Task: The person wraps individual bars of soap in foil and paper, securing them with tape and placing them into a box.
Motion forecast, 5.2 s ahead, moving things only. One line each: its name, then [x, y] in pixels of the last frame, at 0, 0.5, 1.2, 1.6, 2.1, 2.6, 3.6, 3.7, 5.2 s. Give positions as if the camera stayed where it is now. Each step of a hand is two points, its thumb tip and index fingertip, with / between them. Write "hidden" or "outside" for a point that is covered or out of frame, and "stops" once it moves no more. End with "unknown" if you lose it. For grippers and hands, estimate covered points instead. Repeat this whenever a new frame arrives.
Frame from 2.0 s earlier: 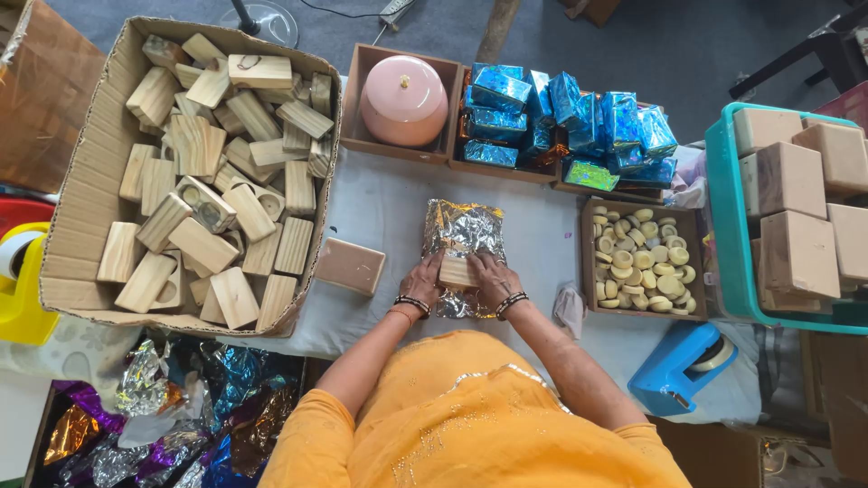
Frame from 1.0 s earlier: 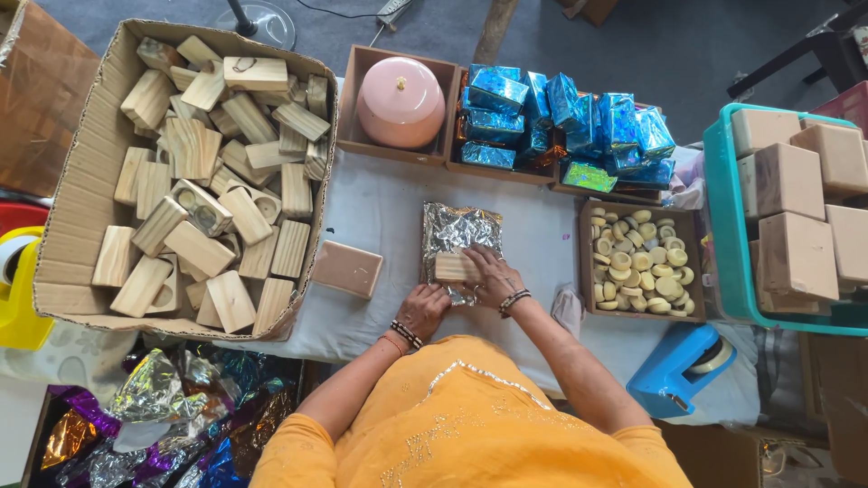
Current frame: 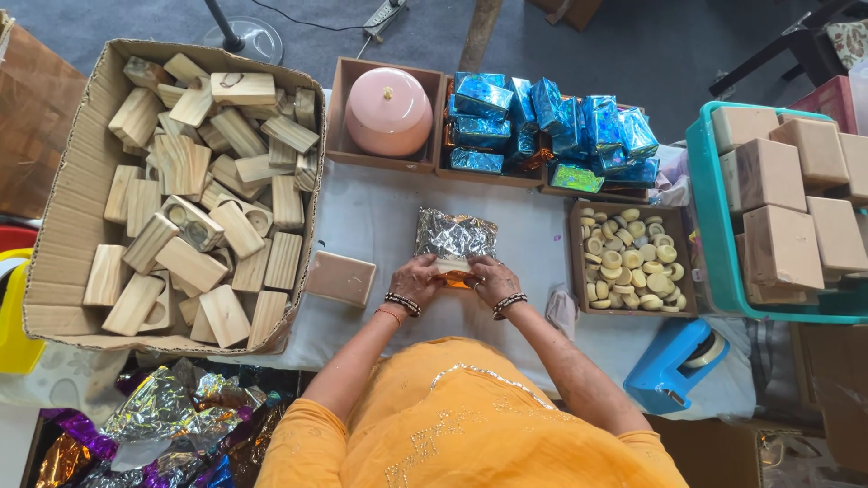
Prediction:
left hand: [443, 282]/[439, 272] [429, 287]/[437, 285] [426, 293]/[433, 291] [444, 273]/[439, 271] [447, 265]/[442, 263] [455, 283]/[458, 270] [444, 284]/[448, 282] [442, 288]/[446, 288] [447, 257]/[442, 257]
right hand: [467, 281]/[471, 274] [461, 298]/[456, 265] [468, 290]/[458, 259] [469, 266]/[469, 254] [473, 271]/[476, 261] [475, 266]/[477, 259] [476, 262]/[472, 257] [466, 275]/[468, 257] [477, 264]/[479, 259]

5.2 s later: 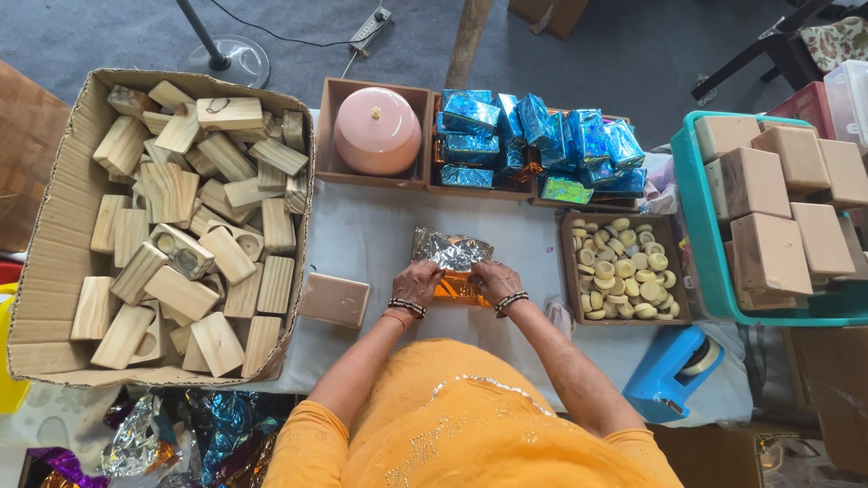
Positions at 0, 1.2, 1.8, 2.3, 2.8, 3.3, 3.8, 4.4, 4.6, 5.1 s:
orange and silver foil wrapper: [453, 266] [455, 266] [453, 265] [456, 265] [453, 270] [453, 286] stops
left hand: [441, 273]/[436, 274] [455, 294]/[454, 279] [453, 298]/[452, 276] [452, 300]/[454, 277] [444, 285]/[453, 277] [439, 274]/[443, 262] [432, 285]/[435, 282] [445, 295]/[451, 282] [442, 289]/[450, 280] [446, 271]/[452, 269]
right hand: [473, 278]/[474, 273] [471, 281]/[476, 274] [481, 296]/[482, 295] [496, 263]/[497, 259] [469, 255]/[467, 243] [470, 302]/[466, 293] [460, 300]/[459, 297] [460, 304]/[455, 296] [462, 306]/[457, 294] [467, 291]/[464, 269]

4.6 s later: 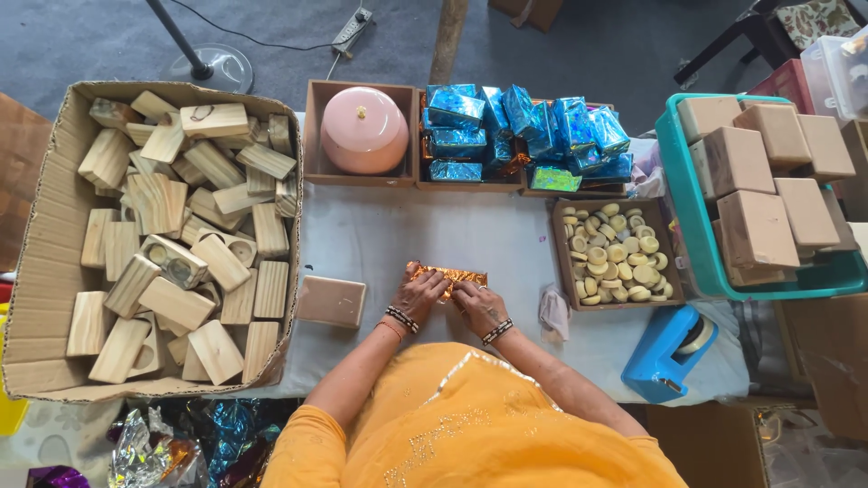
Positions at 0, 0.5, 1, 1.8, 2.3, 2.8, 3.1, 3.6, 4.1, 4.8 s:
left hand: [439, 288]/[447, 279] [442, 271]/[448, 268] [440, 289]/[438, 281] [444, 283]/[447, 273] stops
right hand: [459, 304]/[454, 293] [464, 289]/[460, 268] [467, 292]/[459, 272] [511, 325]/[504, 314] [663, 357]/[665, 353] [674, 362]/[671, 366] [669, 364]/[667, 366] [681, 365]/[677, 368] [684, 364]/[681, 367] [657, 382]/[655, 388]

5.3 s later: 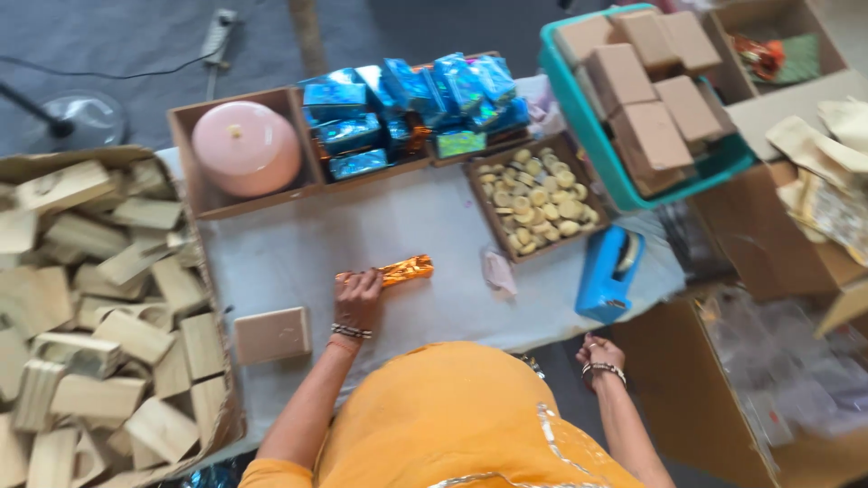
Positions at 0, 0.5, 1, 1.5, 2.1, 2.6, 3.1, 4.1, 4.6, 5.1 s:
orange and silver foil wrapper: [388, 274] [391, 274] [388, 273] [395, 273] [393, 276] [395, 276] [403, 267] [407, 284] [407, 286] [407, 291]
left hand: [376, 284]/[377, 274] [382, 286]/[383, 273] [383, 279]/[391, 258] [386, 280]/[390, 266] [377, 283]/[385, 255] [382, 282]/[387, 265] [387, 290]/[382, 270] [396, 285]/[395, 275] [398, 282]/[398, 274] [400, 285]/[402, 266]
right hand: [587, 332]/[587, 335] [402, 265]/[405, 270] [395, 267]/[402, 272] [399, 279]/[418, 280] [410, 284]/[424, 280] [401, 290]/[396, 261] [422, 287]/[438, 254] [413, 295]/[406, 268] [419, 283]/[417, 273] [414, 284]/[412, 279]

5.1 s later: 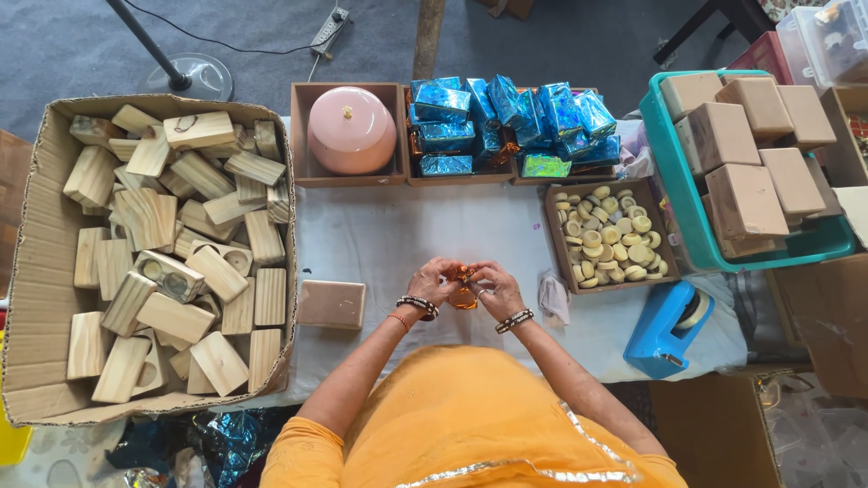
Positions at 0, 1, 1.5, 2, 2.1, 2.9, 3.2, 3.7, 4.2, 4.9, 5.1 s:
left hand: [458, 280]/[463, 263] [466, 291]/[466, 279] [463, 278]/[462, 271] [456, 277]/[462, 267] [458, 272]/[458, 264] [453, 277]/[467, 269] [454, 277]/[468, 268] [452, 279]/[465, 270] [449, 281]/[464, 271] [462, 286]/[465, 279] [468, 287]/[461, 285]
right hand: [470, 283]/[470, 277] [483, 289]/[473, 279] [479, 279]/[471, 270] [498, 297]/[492, 288] [526, 305]/[522, 297] [670, 332]/[670, 335] [679, 336]/[676, 339] [656, 360]/[653, 364] [618, 367]/[618, 366] [473, 275]/[476, 283] [471, 276]/[477, 286]

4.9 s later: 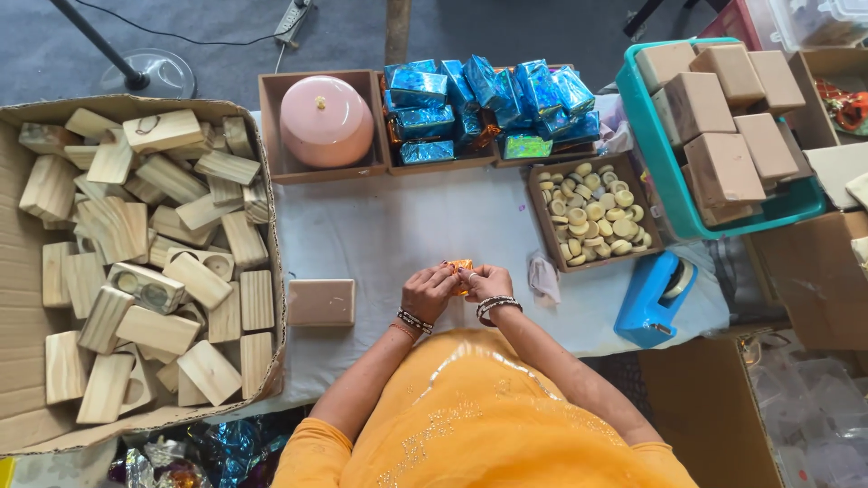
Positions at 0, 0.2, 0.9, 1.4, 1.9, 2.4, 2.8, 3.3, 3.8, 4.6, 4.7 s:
orange and silver foil wrapper: [460, 277] [460, 277] [461, 274] [460, 274] [432, 266] [452, 274] [448, 306] [440, 296] [455, 274] stops
left hand: [452, 281]/[455, 274] [459, 282]/[452, 280] [457, 278]/[460, 264] [453, 279]/[458, 261] [414, 262]/[405, 244] [425, 271]/[432, 274] [451, 293]/[457, 264] [432, 287]/[430, 277] [429, 262]/[440, 265] [448, 254]/[454, 251] [424, 253]/[435, 242]
right hand: [463, 269]/[466, 277] [461, 270]/[467, 280] [463, 275]/[468, 283] [460, 274]/[473, 284] [480, 288]/[483, 293] [459, 293]/[467, 251] [458, 288]/[454, 275] [480, 301]/[479, 291] [465, 290]/[466, 265] stops

